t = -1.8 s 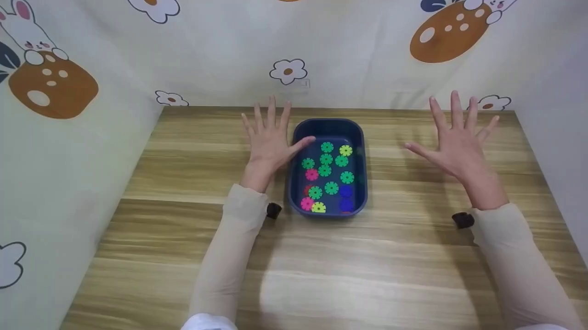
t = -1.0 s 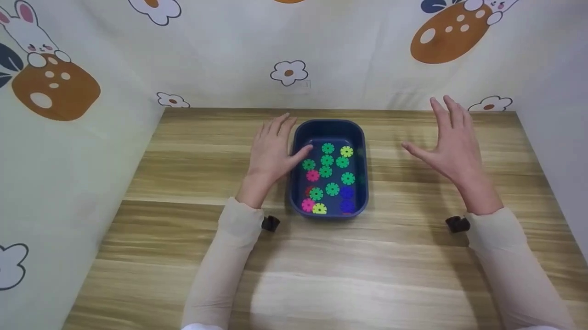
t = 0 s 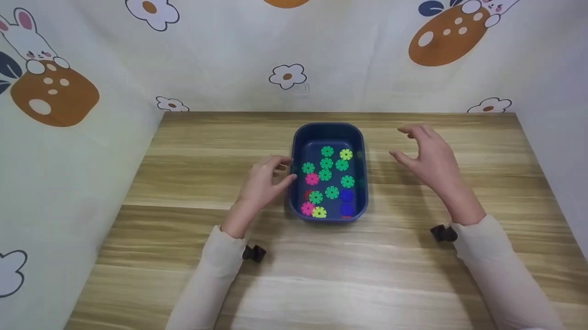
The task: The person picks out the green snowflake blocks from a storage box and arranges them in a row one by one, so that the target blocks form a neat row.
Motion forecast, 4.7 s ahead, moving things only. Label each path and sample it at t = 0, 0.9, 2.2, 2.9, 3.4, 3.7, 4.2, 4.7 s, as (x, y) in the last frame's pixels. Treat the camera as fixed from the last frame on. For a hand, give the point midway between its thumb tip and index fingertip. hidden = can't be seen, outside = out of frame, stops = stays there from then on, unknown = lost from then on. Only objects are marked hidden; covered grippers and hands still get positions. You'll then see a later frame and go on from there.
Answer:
left hand: (290, 170) (290, 185) (298, 191) stops
right hand: (392, 143) (369, 149) (326, 170) (313, 180) (307, 187) (308, 195) (310, 200) (308, 196)

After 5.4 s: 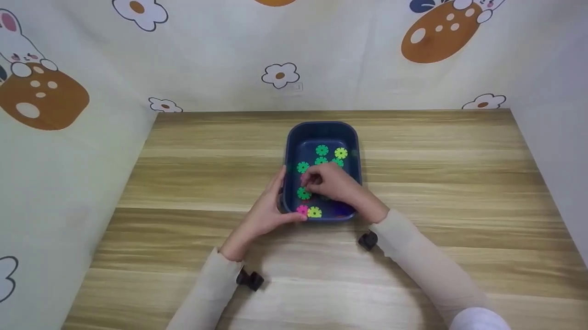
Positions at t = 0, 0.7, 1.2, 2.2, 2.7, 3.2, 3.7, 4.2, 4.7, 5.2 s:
green snowflake block: (304, 192) (306, 180) (313, 167) (338, 141) (354, 134) (367, 134) (373, 139) (373, 144) (372, 149) (372, 151)
right hand: (300, 190) (304, 177) (313, 164) (340, 140) (357, 132) (370, 131) (377, 138) (377, 144) (376, 149) (377, 151)

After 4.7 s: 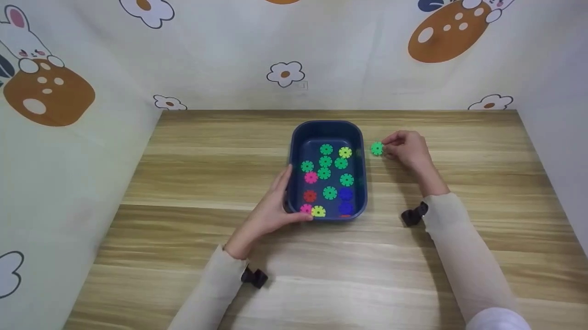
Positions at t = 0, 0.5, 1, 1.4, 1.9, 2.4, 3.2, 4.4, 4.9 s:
right hand: (381, 149) (382, 150) (382, 149) (383, 145) (381, 141) (375, 137) (356, 135) (320, 150) (309, 159)

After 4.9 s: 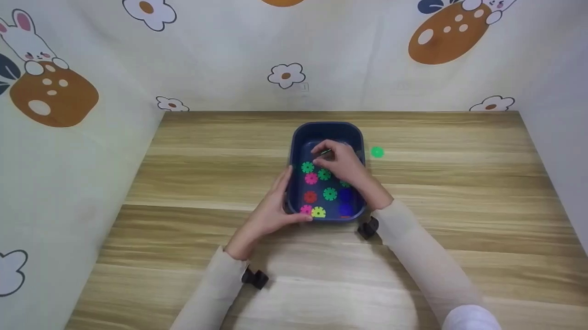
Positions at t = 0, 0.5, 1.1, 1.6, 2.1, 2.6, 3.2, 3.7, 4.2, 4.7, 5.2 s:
green snowflake block: (307, 168) (306, 172) (312, 189) (310, 192) (310, 194) (310, 193) (308, 189) (307, 184) (308, 173) (317, 162) (335, 151)
right hand: (310, 160) (305, 171) (309, 190) (309, 191) (307, 191) (306, 190) (306, 187) (304, 182) (306, 171) (316, 160) (335, 148)

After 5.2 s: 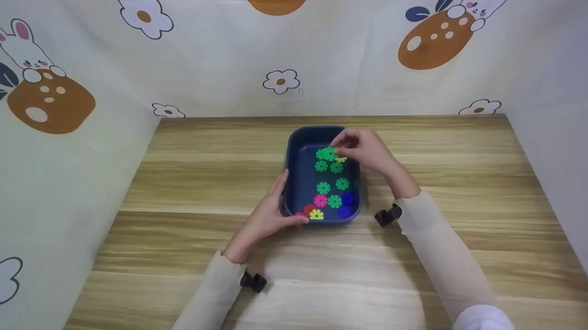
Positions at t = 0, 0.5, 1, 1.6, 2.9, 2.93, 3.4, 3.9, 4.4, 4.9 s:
green snowflake block: (330, 154) (351, 146) (366, 143) (377, 144) (386, 152) (386, 152) (384, 154) stops
right hand: (329, 152) (352, 143) (368, 141) (379, 144) (388, 151) (388, 151) (387, 153) (389, 152) (390, 150) (391, 145)

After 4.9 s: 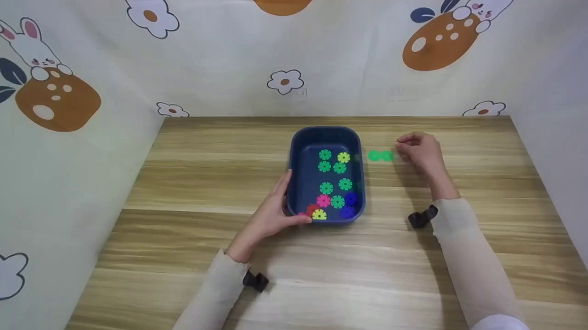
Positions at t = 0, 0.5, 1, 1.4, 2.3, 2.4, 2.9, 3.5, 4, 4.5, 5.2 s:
green snowflake block: (326, 188) (326, 188) (326, 188) (326, 188) (326, 188) (326, 188) (326, 188) (326, 188) (319, 189) (316, 194) (313, 200)
right hand: (394, 146) (391, 143) (384, 142) (375, 141) (351, 150) (348, 152) (332, 162) (315, 179) (315, 191) (316, 197) (310, 198)

